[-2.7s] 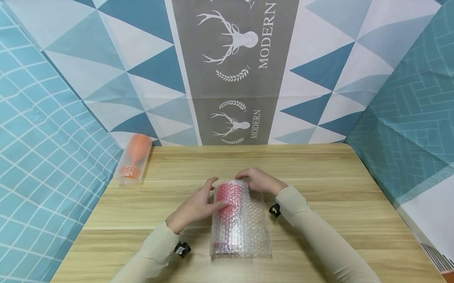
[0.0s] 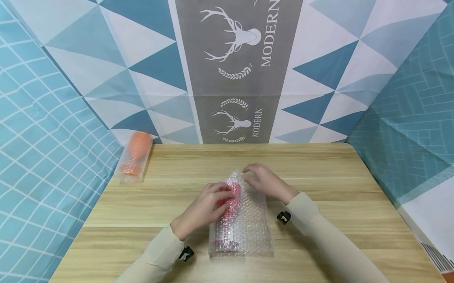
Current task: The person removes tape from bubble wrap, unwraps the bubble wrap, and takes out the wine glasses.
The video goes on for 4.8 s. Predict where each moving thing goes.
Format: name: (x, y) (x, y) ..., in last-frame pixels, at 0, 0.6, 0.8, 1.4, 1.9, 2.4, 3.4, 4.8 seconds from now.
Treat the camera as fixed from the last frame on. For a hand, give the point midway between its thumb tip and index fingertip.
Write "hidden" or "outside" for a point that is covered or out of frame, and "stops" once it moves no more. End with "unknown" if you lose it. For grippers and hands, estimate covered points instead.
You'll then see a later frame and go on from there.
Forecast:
clear bubble wrap sheet: (240, 216) (241, 214) (241, 213) (242, 214) (241, 213) (241, 213) (237, 212) (221, 210)
left hand: (229, 203) (227, 203) (226, 203) (224, 191) (232, 175) (240, 175) (215, 171) (174, 184)
right hand: (239, 177) (240, 202) (242, 206) (242, 207) (242, 207) (242, 208) (242, 207) (246, 206)

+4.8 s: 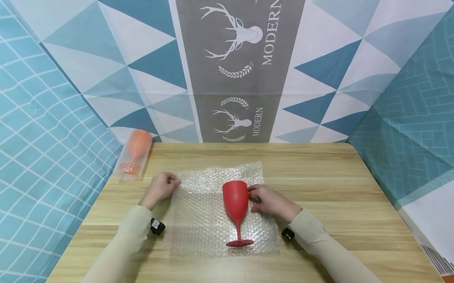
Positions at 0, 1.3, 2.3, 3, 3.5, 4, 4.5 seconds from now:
red plastic wine glass: (237, 211) (237, 211) (237, 211) (230, 212) (230, 211) (231, 210) (220, 195)

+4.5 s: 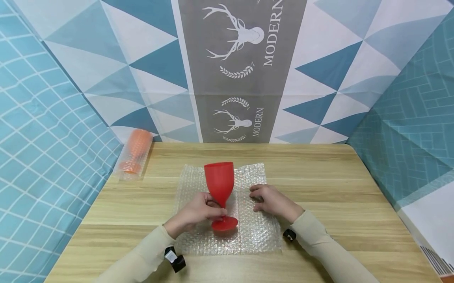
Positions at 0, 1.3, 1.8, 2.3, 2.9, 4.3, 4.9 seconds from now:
red plastic wine glass: (221, 194) (211, 159) (210, 153) (212, 146) (215, 140) (219, 141) (221, 139)
left hand: (222, 214) (211, 170) (209, 165) (212, 157) (215, 150) stops

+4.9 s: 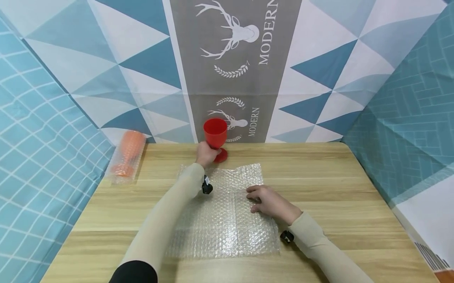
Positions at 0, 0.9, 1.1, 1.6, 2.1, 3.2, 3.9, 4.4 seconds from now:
red plastic wine glass: (216, 140) (227, 138) stops
left hand: (213, 150) (222, 147) (223, 147) (225, 145) (221, 147) (192, 202) (169, 207) (172, 214)

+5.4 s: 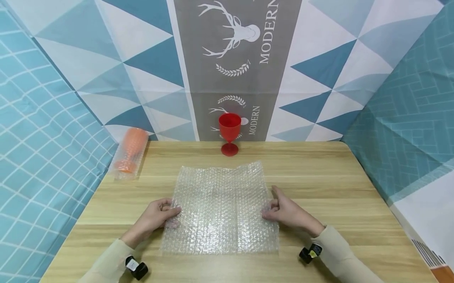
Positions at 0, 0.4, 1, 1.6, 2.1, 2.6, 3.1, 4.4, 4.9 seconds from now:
clear bubble wrap sheet: (221, 208) (224, 205) (228, 200) (230, 197) (241, 192) (252, 187) (264, 183) (292, 171) (306, 169)
left hand: (173, 211) (176, 206) (179, 217) (179, 216) (191, 213) (207, 211) (220, 205) (252, 186) (266, 185)
right hand: (264, 202) (262, 207) (263, 205) (268, 210) (279, 204) (290, 200) (300, 196) (330, 189) (344, 188)

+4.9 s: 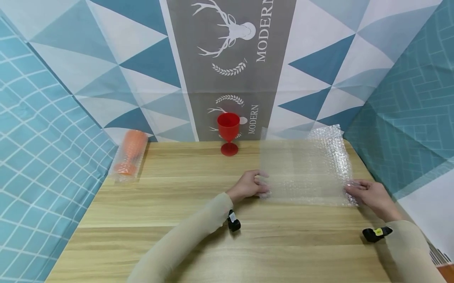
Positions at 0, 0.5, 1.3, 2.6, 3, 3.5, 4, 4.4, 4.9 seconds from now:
clear bubble wrap sheet: (306, 167) (313, 167) (316, 169) (318, 169) (322, 169) stops
left hand: (266, 185) (275, 187) (280, 188) (281, 182) (281, 180) (263, 177) (230, 183) (208, 187) (183, 180)
right hand: (346, 186) (354, 185) (360, 185) (370, 173) (369, 166) (337, 171) (306, 184) (288, 190) (273, 192)

